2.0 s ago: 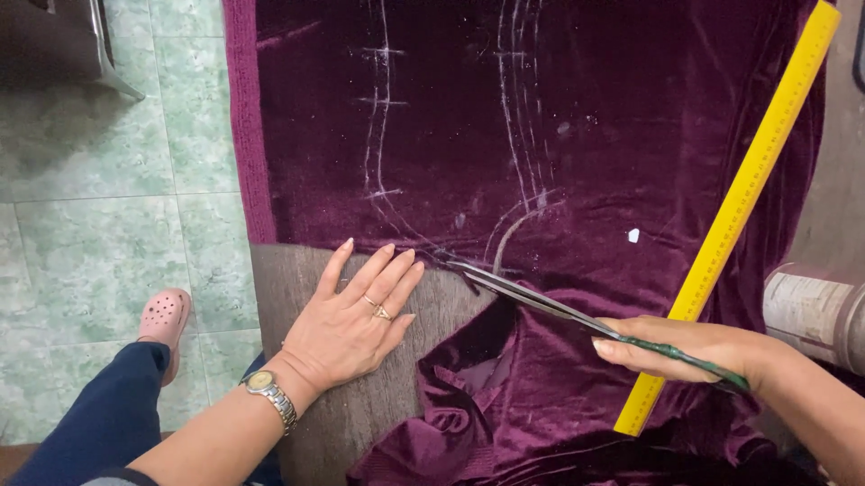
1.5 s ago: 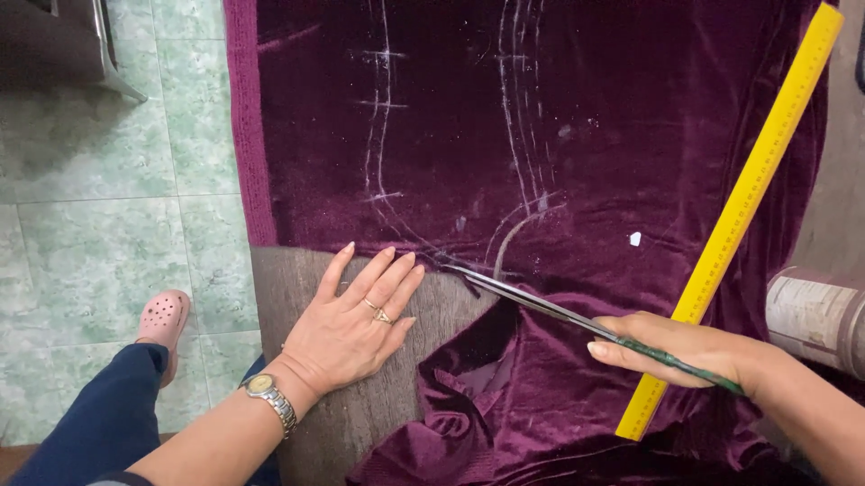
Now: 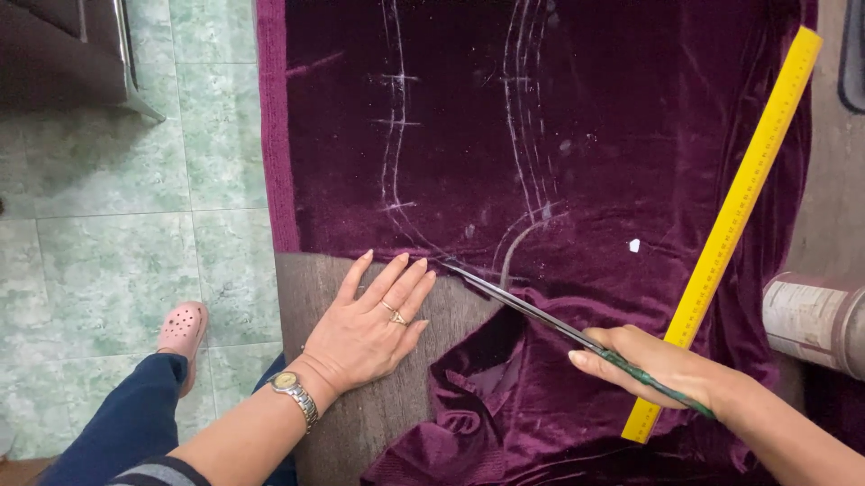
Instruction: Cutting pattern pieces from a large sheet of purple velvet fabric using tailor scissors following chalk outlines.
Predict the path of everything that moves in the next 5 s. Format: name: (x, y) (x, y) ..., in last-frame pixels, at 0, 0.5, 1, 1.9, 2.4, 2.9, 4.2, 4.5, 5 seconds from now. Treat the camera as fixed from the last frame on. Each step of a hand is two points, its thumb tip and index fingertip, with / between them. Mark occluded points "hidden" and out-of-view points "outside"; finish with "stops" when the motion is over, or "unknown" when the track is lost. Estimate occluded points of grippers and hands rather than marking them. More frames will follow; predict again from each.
green-handled tailor scissors: (578, 337) (577, 349) (568, 349) (558, 351) (544, 348) (538, 350) (530, 380) (525, 368) (515, 351)
left hand: (428, 322)/(435, 275) (426, 322)/(432, 276) (426, 324)/(427, 287) (424, 323)/(424, 288) (422, 323)/(421, 291) (420, 324)/(419, 292) (329, 278)/(358, 250) (332, 278)/(371, 248) (346, 295)/(372, 250)
right hand: (571, 360)/(610, 367) (575, 380)/(594, 387) (558, 369)/(581, 382) (545, 367)/(581, 381) (532, 362)/(556, 381) (523, 366)/(562, 383) (519, 401)/(519, 383) (510, 390)/(539, 416) (506, 375)/(525, 397)

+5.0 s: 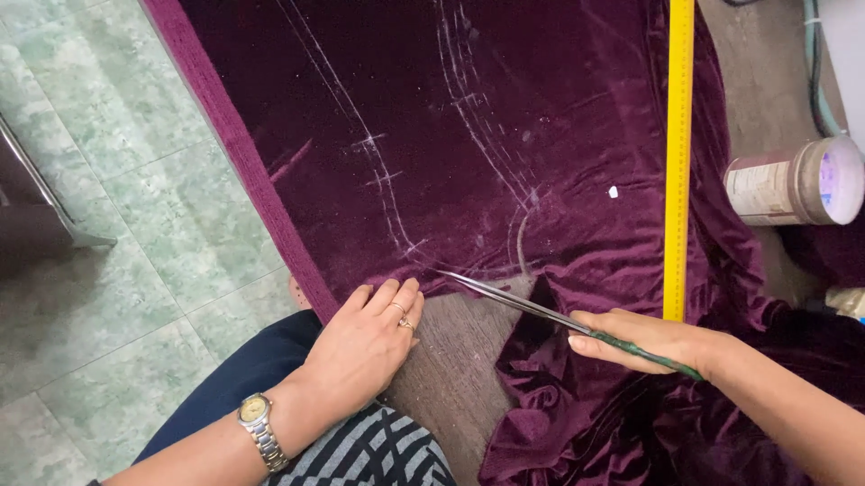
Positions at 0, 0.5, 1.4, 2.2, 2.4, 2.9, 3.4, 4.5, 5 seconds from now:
green-handled tailor scissors: (569, 323) (562, 322) (563, 326) (544, 327) (543, 330) (541, 329) (541, 334) (516, 343) (514, 357)
left hand: (417, 340)/(420, 294) (417, 332)/(417, 284) (410, 329)/(412, 284) (410, 329)/(410, 283) (411, 330)/(409, 284) (409, 329)/(408, 283) (402, 319)/(401, 276) (367, 318)/(369, 276) (371, 321)/(371, 273)
right hand: (573, 346)/(592, 355) (563, 345)/(580, 352) (558, 345)/(592, 350) (537, 346)/(561, 357) (537, 350)/(561, 359) (534, 349)/(563, 359) (536, 356)/(562, 367) (503, 351)/(532, 377) (502, 373)/(520, 394)

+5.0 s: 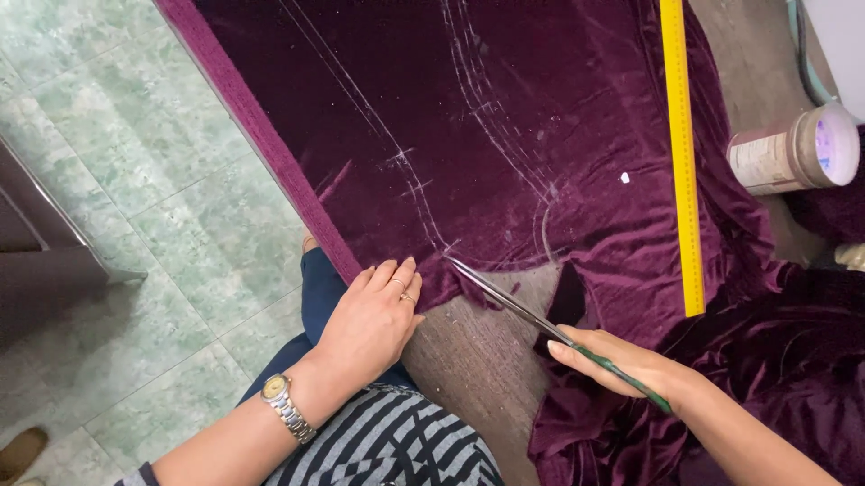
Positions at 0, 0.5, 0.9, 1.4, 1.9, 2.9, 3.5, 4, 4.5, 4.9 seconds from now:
green-handled tailor scissors: (557, 335) (540, 341) (529, 338) (520, 341) (517, 344) (506, 344) (493, 346) (496, 347) (478, 332) (471, 330)
left hand: (424, 316)/(419, 273) (423, 318)/(419, 276) (420, 315)/(418, 274) (374, 249)/(381, 214) (369, 251)/(379, 220) (363, 253)/(376, 218) (361, 252)/(375, 219) (358, 238)/(379, 204) (333, 199)/(355, 171) (334, 197)/(362, 164)
right hand: (549, 350)/(566, 368) (529, 353)/(542, 372) (518, 350)/(533, 369) (509, 353)/(528, 373) (505, 353)/(527, 374) (496, 348)/(512, 373) (483, 354)/(497, 382) (481, 352)/(499, 384) (466, 336)/(476, 370) (458, 339)/(486, 366)

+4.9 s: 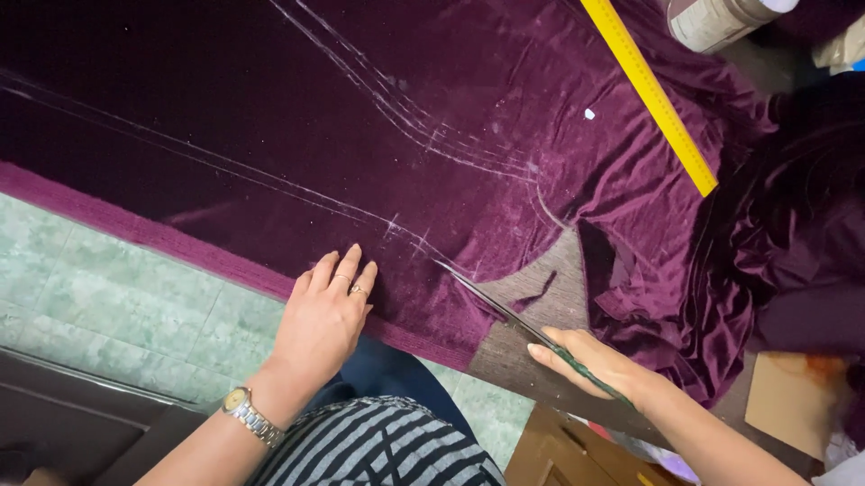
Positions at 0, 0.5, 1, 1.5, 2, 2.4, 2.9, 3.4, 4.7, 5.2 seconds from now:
green-handled tailor scissors: (537, 335) (533, 328) (522, 325) (520, 315) (516, 305) (516, 305) (506, 296) (506, 291) (483, 265) (472, 261)
left hand: (367, 303)/(371, 262) (368, 303)/(371, 262) (368, 303)/(371, 262) (368, 302)/(371, 262) (368, 301)/(370, 261) (366, 300)/(370, 261) (365, 301)/(369, 261) (343, 294)/(339, 254) (334, 297)/(339, 261) (331, 302)/(338, 261)
right hand: (531, 349)/(565, 358) (526, 344)/(556, 355) (514, 338)/(544, 349) (506, 326)/(530, 342) (503, 318)/(535, 324) (504, 320)/(526, 339) (492, 307)/(524, 313) (501, 311)/(524, 315) (472, 280)/(499, 289) (463, 279)/(493, 283)

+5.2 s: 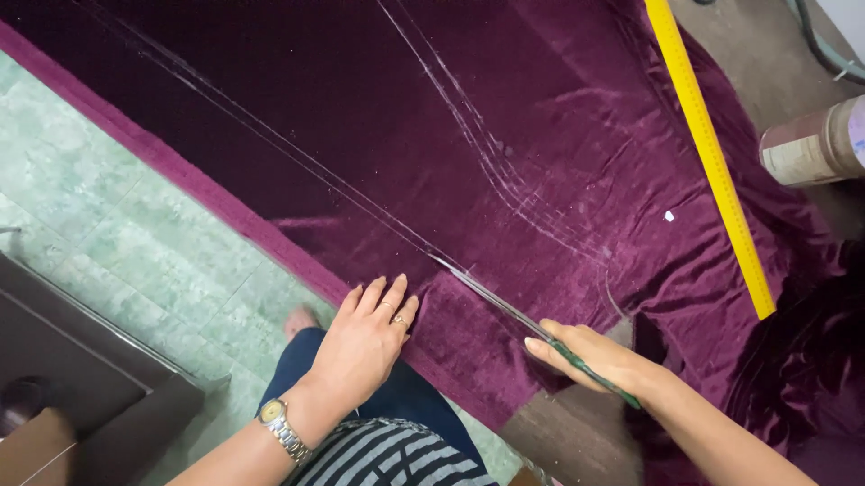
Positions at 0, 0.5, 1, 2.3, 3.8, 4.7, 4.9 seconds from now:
green-handled tailor scissors: (539, 331) (542, 332) (523, 318) (492, 298) (455, 272) (427, 254) (427, 253)
left hand: (400, 335)/(415, 298) (399, 326)/(408, 290) (354, 297)/(357, 262) (351, 295)/(355, 258) (304, 258)/(302, 217) stops
right hand: (529, 346)/(555, 357) (534, 349)/(561, 360) (514, 333)/(540, 346) (481, 314)/(515, 327) (442, 284)/(468, 298) (414, 266)/(445, 283) (414, 266)/(449, 276)

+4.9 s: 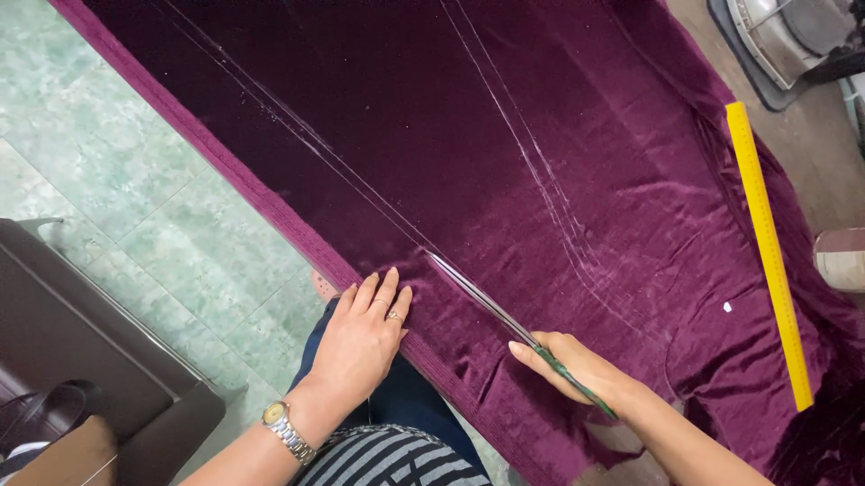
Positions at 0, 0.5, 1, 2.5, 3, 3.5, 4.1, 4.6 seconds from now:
green-handled tailor scissors: (524, 336) (519, 327) (507, 318) (477, 294) (474, 295) (470, 297) (466, 276) (464, 277)
left hand: (404, 326)/(409, 286) (362, 284)/(361, 246) (356, 284)/(356, 248) (355, 296)/(354, 252) (343, 222)/(343, 208) (314, 267)/(304, 221) (329, 251)/(330, 217) (330, 255)/(327, 217)
right hand: (511, 347)/(545, 362) (510, 341)/(532, 355) (496, 329)/(523, 344) (485, 325)/(480, 304) unknown

